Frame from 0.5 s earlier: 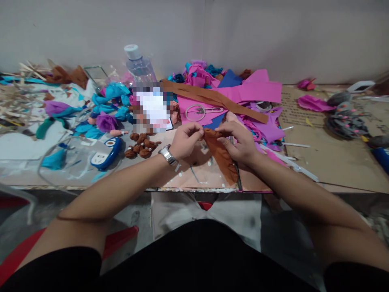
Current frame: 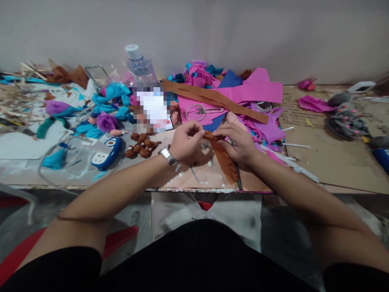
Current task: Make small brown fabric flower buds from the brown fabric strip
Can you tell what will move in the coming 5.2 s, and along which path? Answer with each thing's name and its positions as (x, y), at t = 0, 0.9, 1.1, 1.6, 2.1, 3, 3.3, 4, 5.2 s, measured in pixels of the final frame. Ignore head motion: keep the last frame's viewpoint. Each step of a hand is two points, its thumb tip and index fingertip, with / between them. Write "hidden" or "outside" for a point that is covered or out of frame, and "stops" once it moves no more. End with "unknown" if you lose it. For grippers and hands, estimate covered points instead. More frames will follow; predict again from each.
left hand: (206, 132)/(202, 134) (207, 130)/(203, 134) (208, 127)/(202, 137) (210, 129)/(204, 133) (215, 140)/(211, 132) (212, 136)/(212, 132) (216, 143)/(214, 136) (216, 140)/(213, 135) (212, 135)/(210, 133)
right hand: (218, 143)/(211, 137) (218, 142)/(212, 136) (219, 138)/(215, 131) (222, 133)/(219, 125) (216, 141)/(210, 133) (215, 139)/(215, 139) (214, 140)/(215, 141) (213, 142)/(214, 132) (213, 141)/(214, 139)

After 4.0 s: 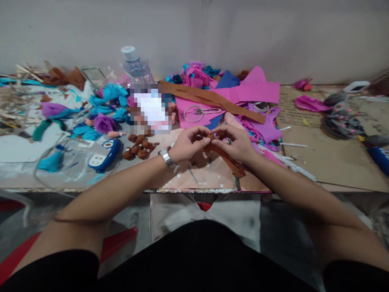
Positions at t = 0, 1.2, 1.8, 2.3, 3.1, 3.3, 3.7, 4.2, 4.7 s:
short brown fabric piece: (221, 152) (213, 147) (214, 149) (212, 147) (210, 142) (210, 141) (209, 138) (211, 144) (209, 138)
left hand: (213, 141)/(211, 135) (209, 136)/(208, 133) (212, 142)/(214, 135) (211, 140)/(213, 131) (213, 146)/(215, 124) (214, 147)/(213, 127) (211, 138)/(209, 129) (210, 138)/(211, 135) (211, 141)/(211, 126)
right hand: (211, 142)/(211, 133) (211, 142)/(212, 139) (213, 140)/(214, 140) (213, 140)/(214, 138) (210, 144)/(207, 138) (213, 140)/(210, 135) (212, 141)/(212, 134) (212, 141)/(213, 142) (211, 142)/(215, 140)

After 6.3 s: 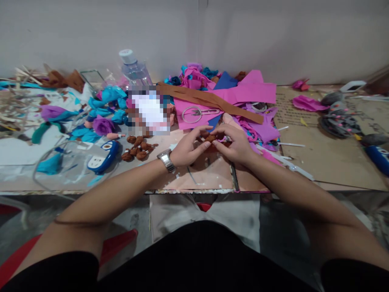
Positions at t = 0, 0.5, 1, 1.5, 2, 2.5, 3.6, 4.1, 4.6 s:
left hand: (210, 145)/(213, 128) (210, 142)/(209, 127) (208, 136)/(210, 134) (212, 143)/(212, 136) (210, 145)/(210, 126) (212, 143)/(209, 126) (210, 139)/(208, 127) (210, 139)/(210, 126) (212, 144)/(209, 126)

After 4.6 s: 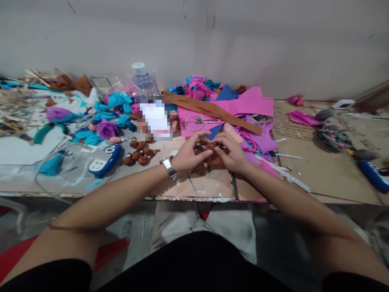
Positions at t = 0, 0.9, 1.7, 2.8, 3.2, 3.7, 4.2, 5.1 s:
short brown fabric piece: (213, 155) (213, 155) (214, 145) (213, 148) (211, 148) (210, 151) (211, 152) (212, 148)
left hand: (213, 152)/(211, 135) (212, 149)/(210, 142) (206, 134)/(199, 142) (210, 146)/(207, 135) (212, 148)/(212, 139) (210, 145)/(210, 140) (211, 147)/(212, 141) (213, 153)/(213, 135)
right hand: (214, 148)/(209, 144) (213, 147)/(214, 148) (220, 142)/(218, 134) (213, 148)/(212, 141) (211, 151)/(211, 142) (213, 148)/(214, 147) (213, 147)/(215, 148) (212, 154)/(206, 145)

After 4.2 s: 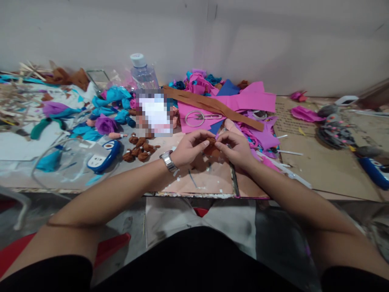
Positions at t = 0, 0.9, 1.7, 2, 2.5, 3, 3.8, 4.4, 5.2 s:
short brown fabric piece: (212, 148) (213, 144) (210, 139) (212, 135) (214, 134) (215, 133) (211, 142) stops
left hand: (212, 142)/(214, 137) (214, 149)/(214, 131) (210, 147)/(210, 132) (206, 140)/(202, 131) (208, 136)/(202, 137) (208, 135)/(202, 136) (215, 150)/(214, 140) (206, 149)/(209, 147) (212, 144)/(212, 136)
right hand: (215, 143)/(216, 144) (213, 150)/(207, 140) (214, 143)/(217, 135) (215, 141)/(219, 134) (214, 142)/(220, 134) (219, 137)/(222, 131) (212, 145)/(214, 138) (214, 144)/(214, 137) (215, 143)/(211, 134)

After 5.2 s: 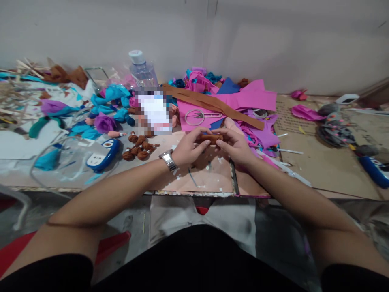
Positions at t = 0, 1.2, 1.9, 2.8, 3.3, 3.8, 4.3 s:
short brown fabric piece: (211, 139) (216, 140) (218, 142) (218, 147) stops
left hand: (212, 142)/(212, 134) (214, 140)/(210, 143) (214, 144)/(211, 143) (218, 143)/(213, 156) (219, 152)/(211, 158) (217, 145)/(210, 159) (218, 150)/(215, 158)
right hand: (215, 142)/(211, 133) (213, 146)/(212, 135) (212, 146)/(212, 139) (213, 151)/(212, 146) (212, 151)/(211, 146) (212, 153)/(212, 147) (213, 154)/(213, 149)

